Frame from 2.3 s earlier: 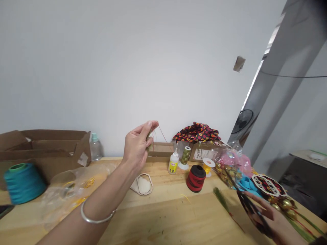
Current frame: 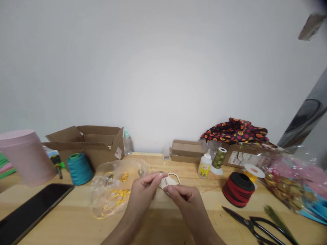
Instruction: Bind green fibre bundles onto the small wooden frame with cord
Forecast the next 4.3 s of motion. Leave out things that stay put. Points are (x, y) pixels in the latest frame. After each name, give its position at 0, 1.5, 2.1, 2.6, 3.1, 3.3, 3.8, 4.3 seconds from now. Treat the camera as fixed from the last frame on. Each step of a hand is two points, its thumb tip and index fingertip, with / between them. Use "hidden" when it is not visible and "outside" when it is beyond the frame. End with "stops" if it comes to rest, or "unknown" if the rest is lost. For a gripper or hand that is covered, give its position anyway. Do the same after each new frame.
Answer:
green tassels with red cord: (158, 189) (165, 197) (169, 199) (167, 200) (167, 200) (166, 200) (166, 201) (164, 209)
right hand: (168, 186)/(163, 197) (170, 190)/(166, 189) (174, 196)/(169, 200) (174, 194)/(173, 201) (173, 192)/(174, 201) (173, 194)/(172, 197) (173, 195)/(168, 196) (173, 197)/(168, 202)

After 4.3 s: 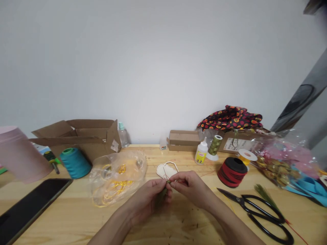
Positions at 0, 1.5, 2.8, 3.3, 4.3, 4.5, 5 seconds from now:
green tassels with red cord: (162, 195) (167, 191) (165, 179) (165, 178) (166, 179) stops
left hand: (167, 180)/(169, 190) (170, 183)/(169, 195) (164, 176)/(165, 184) (166, 176)/(166, 184) (166, 176)/(165, 187) (167, 176)/(166, 188) (170, 178)/(165, 192)
right hand: (171, 184)/(166, 188) (173, 186)/(172, 188) (177, 172)/(179, 184) (172, 176)/(171, 182) (170, 180)/(172, 187) (170, 180)/(172, 183) (172, 182)/(171, 189)

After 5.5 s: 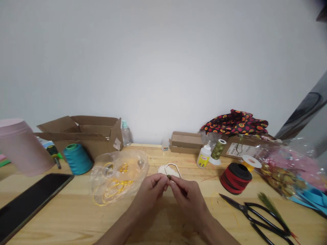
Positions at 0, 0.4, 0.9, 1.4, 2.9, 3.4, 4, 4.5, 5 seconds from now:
green tassels with red cord: (169, 179) (170, 181) (170, 182) (171, 183) (166, 188) (168, 187) (170, 190) (173, 191) (171, 195)
left hand: (169, 177)/(166, 190) (169, 186)/(174, 191) (166, 187)/(170, 192) (168, 186)/(169, 196) (169, 182)/(167, 193) (170, 183)/(168, 192) (171, 184)/(168, 198) (176, 185)/(173, 199) (173, 188)/(173, 201)
right hand: (173, 183)/(167, 190) (177, 177)/(171, 176) (173, 183)/(171, 184) (178, 178)/(178, 182) (175, 185)/(167, 180) (174, 185)/(173, 189) (181, 172)/(169, 190) (173, 179)/(173, 193) (178, 177)/(179, 188)

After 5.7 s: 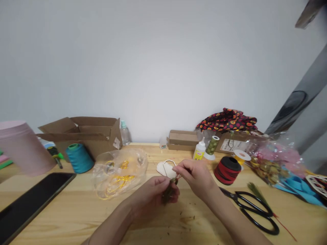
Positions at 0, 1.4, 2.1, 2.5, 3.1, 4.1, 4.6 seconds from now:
green tassels with red cord: (168, 192) (171, 182) (168, 188) (164, 182) (157, 181) stops
left hand: (170, 179)/(176, 188) (175, 165)/(182, 173) (173, 169)/(176, 172) (166, 166)/(168, 165) (155, 167)/(157, 162) unknown
right hand: (174, 167)/(177, 177) (168, 155)/(174, 167) (168, 158)/(171, 168) (178, 159)/(176, 154) (161, 181)/(159, 181) (162, 184)/(159, 187) (162, 186)/(158, 188)

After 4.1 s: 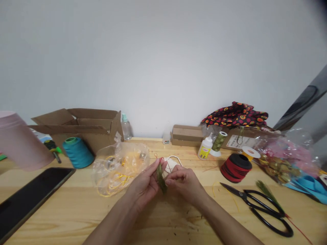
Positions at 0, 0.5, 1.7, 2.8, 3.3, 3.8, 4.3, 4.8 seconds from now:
green tassels with red cord: (161, 178) (160, 178) (165, 185) (170, 198) (167, 203) (165, 193) (168, 204) (166, 202)
right hand: (167, 182)/(164, 184) (167, 184)/(164, 186) (175, 170)/(167, 167) (173, 184)/(176, 186) (178, 170)/(182, 177) (190, 162)/(195, 175) (178, 174)/(182, 181) (187, 157)/(183, 163)

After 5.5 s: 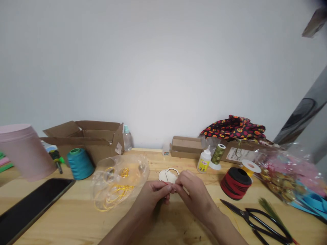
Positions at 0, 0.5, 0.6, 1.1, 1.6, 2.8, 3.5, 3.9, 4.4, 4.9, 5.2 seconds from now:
green tassels with red cord: (159, 203) (159, 201) (160, 202) (161, 201) (163, 199) (159, 202) (158, 194) (162, 193) (163, 191) (162, 198) (160, 198)
left hand: (173, 186)/(174, 196) (171, 183)/(172, 190) (172, 183)/(171, 190) (173, 183)/(171, 187) (173, 183)/(171, 188) (171, 182)/(171, 193) (164, 174)/(167, 177) (166, 174)/(171, 176) (164, 173)/(169, 174) (167, 176)/(171, 178) (169, 178)/(172, 190)
right hand: (174, 183)/(177, 192) (174, 182)/(170, 186) (173, 183)/(170, 187) (170, 185)/(170, 188) (173, 186)/(174, 191) (173, 181)/(174, 189) (173, 192)/(173, 201) (181, 179)/(182, 187) (179, 178)/(180, 187) (178, 178)/(178, 184) (177, 178)/(176, 184)

